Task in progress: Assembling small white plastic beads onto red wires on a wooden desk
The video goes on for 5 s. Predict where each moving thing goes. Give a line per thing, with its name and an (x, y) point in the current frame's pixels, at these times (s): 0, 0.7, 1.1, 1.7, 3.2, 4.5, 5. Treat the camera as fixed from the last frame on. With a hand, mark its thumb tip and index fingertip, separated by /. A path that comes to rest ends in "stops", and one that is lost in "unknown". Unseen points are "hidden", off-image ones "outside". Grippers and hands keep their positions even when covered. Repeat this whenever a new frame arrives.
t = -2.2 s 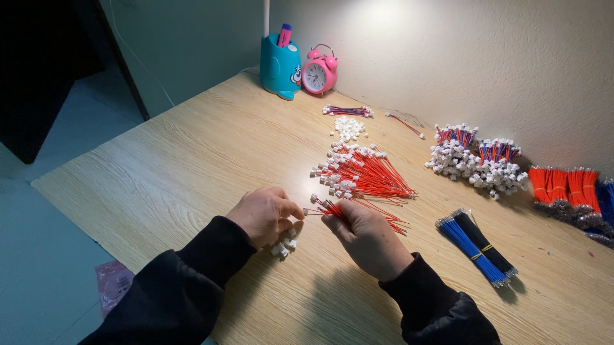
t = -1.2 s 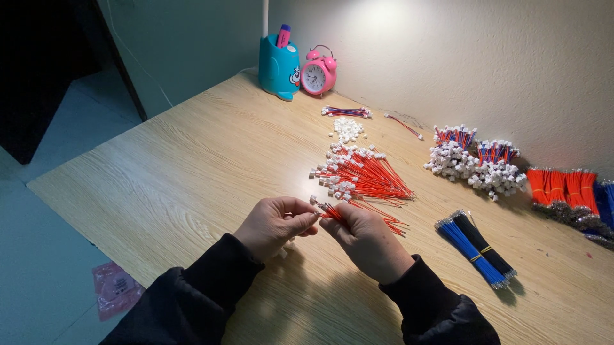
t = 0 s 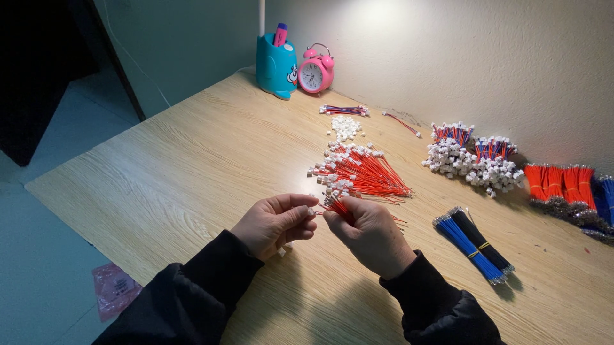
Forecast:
bundle of red wires: (339, 207) (332, 209) (331, 212) (372, 181) (338, 206) stops
left hand: (308, 210)/(316, 203) (309, 210)/(313, 207) (311, 210)/(316, 207) (313, 194)/(318, 191) (315, 218)/(319, 212) (309, 205)/(316, 202) (308, 203)/(315, 203)
right hand: (329, 214)/(337, 224) (328, 217)/(331, 219) (324, 219)/(326, 218) (364, 182)/(358, 185) (329, 220)/(328, 225) (324, 213)/(323, 213) (329, 215)/(329, 217)

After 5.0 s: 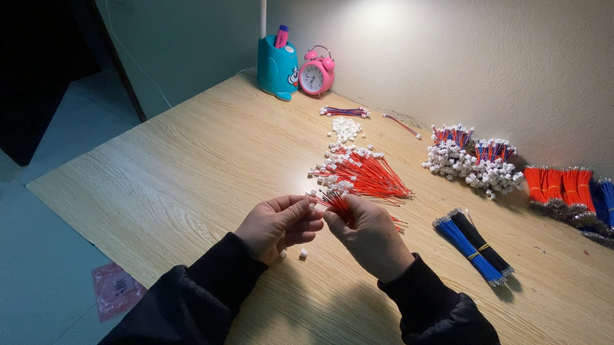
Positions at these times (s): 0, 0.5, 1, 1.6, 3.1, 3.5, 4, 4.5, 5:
bundle of red wires: (339, 204) (339, 206) (332, 209) (362, 182) (344, 203) (343, 203) stops
left hand: (308, 203)/(315, 203) (311, 206)/(316, 208) (314, 210)/(316, 210) (311, 224)/(310, 200) (322, 216)/(323, 210) (308, 205)/(313, 197) stops
right hand: (328, 214)/(329, 217) (331, 215)/(331, 218) (327, 220)/(328, 220) (353, 189)/(348, 192) (327, 211)/(327, 212) (329, 212)/(327, 213) (326, 208)/(325, 215) (323, 208)/(326, 219) (329, 213)/(333, 225)

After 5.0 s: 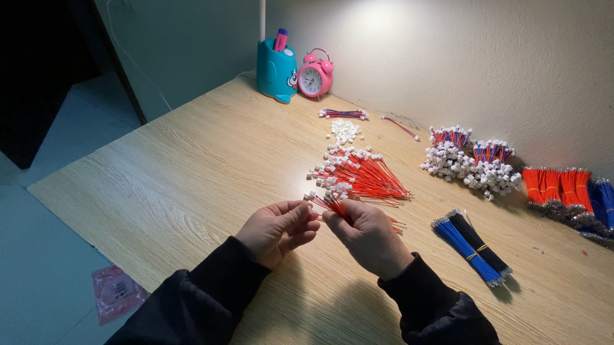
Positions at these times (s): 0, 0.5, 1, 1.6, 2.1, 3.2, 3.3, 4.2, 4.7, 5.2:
bundle of red wires: (337, 206) (336, 206) (332, 211) (345, 199) (329, 219) (330, 205) (332, 202) (336, 199) (335, 200) (345, 189)
left hand: (306, 207)/(309, 210) (309, 207)/(311, 210) (316, 213)/(317, 215) (279, 202)/(284, 190) (287, 225)/(283, 220) (316, 205)/(317, 206) (315, 204)/(317, 206) (306, 201)/(313, 198) (310, 204)/(315, 202) (313, 202)/(316, 199)
right hand: (327, 214)/(330, 226) (328, 216)/(329, 224) (324, 215)/(329, 224) (337, 204)/(334, 213) (319, 230)/(324, 239) (323, 212)/(325, 221) (326, 211)/(326, 217) (328, 206)/(327, 211) (327, 210)/(331, 215) (334, 197)/(330, 201)

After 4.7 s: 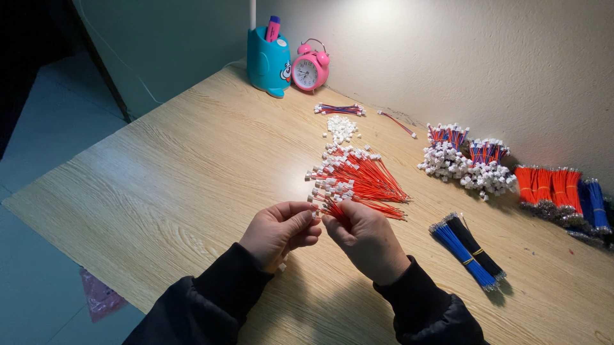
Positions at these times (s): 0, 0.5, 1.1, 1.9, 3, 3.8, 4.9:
bundle of red wires: (336, 210) (347, 199) (346, 207) (329, 218) (331, 219) (331, 220) (326, 222)
left hand: (311, 213)/(315, 210) (313, 210)/(316, 206) (269, 224)/(276, 208) (295, 248)/(287, 242) (298, 212)/(304, 219) stops
right hand: (328, 220)/(332, 225) (335, 207)/(331, 211) (327, 212)/(324, 211) (317, 227)/(313, 229) (322, 225)/(325, 232) stops

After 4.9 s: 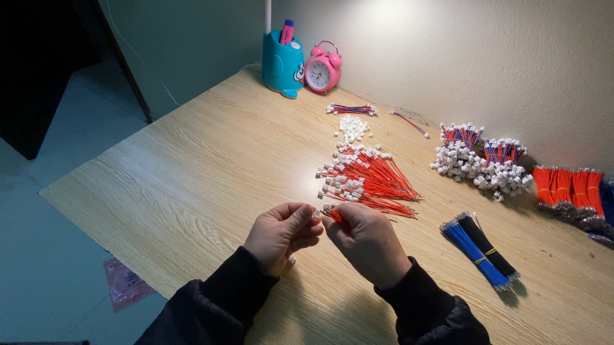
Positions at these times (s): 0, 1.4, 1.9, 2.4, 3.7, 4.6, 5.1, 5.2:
bundle of red wires: (335, 216) (346, 201) (335, 215) (341, 212) (340, 214) (335, 216) stops
left hand: (311, 207)/(314, 211) (303, 237)/(303, 230) (320, 219)/(322, 220) (316, 220)/(320, 217) (306, 209)/(312, 210) (311, 212)/(315, 218) (316, 216)/(319, 218) (318, 215)/(321, 218)
right hand: (327, 220)/(332, 228) (335, 208)/(337, 213) (324, 223)/(331, 233) (328, 219)/(327, 224) (329, 222)/(329, 224) (333, 224)/(336, 226) (327, 228)/(336, 230) (329, 228)/(338, 229)

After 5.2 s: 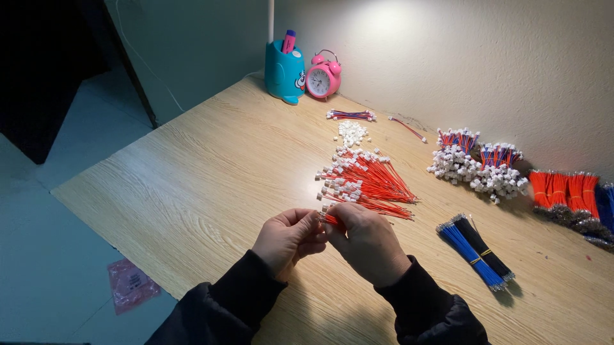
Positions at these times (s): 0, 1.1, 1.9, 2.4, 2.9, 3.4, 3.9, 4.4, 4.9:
left hand: (316, 215)/(319, 219) (277, 226)/(276, 214) (316, 223)/(314, 220) (313, 221)/(316, 220) (306, 215)/(310, 207) (304, 212)/(309, 204) (306, 217)/(307, 208) (309, 221)/(312, 212) (314, 223)/(316, 215)
right hand: (326, 227)/(335, 229) (320, 225)/(323, 230) (317, 228)/(318, 234) (322, 220)/(323, 229) (326, 220)/(322, 222) (326, 219)/(322, 221) (324, 221)/(324, 224) (326, 226)/(330, 229) (323, 228)/(325, 225)

